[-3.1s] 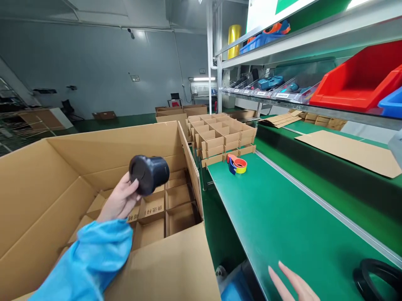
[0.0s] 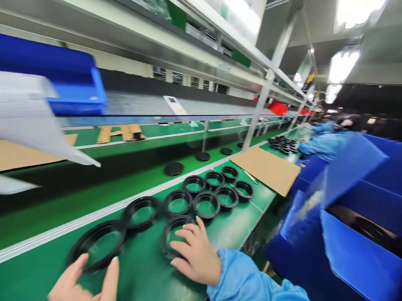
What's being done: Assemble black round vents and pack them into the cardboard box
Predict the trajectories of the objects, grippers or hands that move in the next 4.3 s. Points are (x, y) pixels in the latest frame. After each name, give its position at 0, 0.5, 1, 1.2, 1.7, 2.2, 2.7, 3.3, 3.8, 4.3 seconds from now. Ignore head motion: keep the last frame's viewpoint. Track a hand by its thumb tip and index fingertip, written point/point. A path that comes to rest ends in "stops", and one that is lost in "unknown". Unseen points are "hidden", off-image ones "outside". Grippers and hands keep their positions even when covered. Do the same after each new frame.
round louvered vent cover: (174, 169) (155, 173) (132, 177) (97, 248) outside outside outside outside (173, 240) (145, 291)
black flanged vent ring: (178, 237) (181, 242) (181, 242) (181, 242) (181, 242) (181, 242) (181, 242) (181, 242) (175, 246) hidden

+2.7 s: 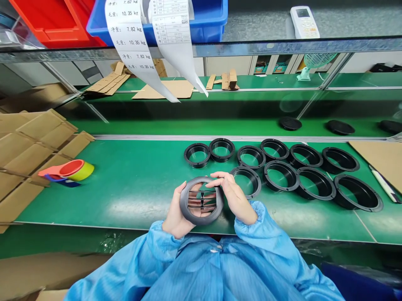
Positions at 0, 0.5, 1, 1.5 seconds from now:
round louvered vent cover: (202, 201) (200, 200) (241, 177) (217, 191)
left hand: (189, 183)/(205, 181) (190, 187)/(201, 187) (214, 184)/(226, 188) (193, 198)/(197, 195)
right hand: (224, 181)/(208, 187) (203, 232)/(201, 198) (233, 192)/(244, 162) (208, 205)/(218, 173)

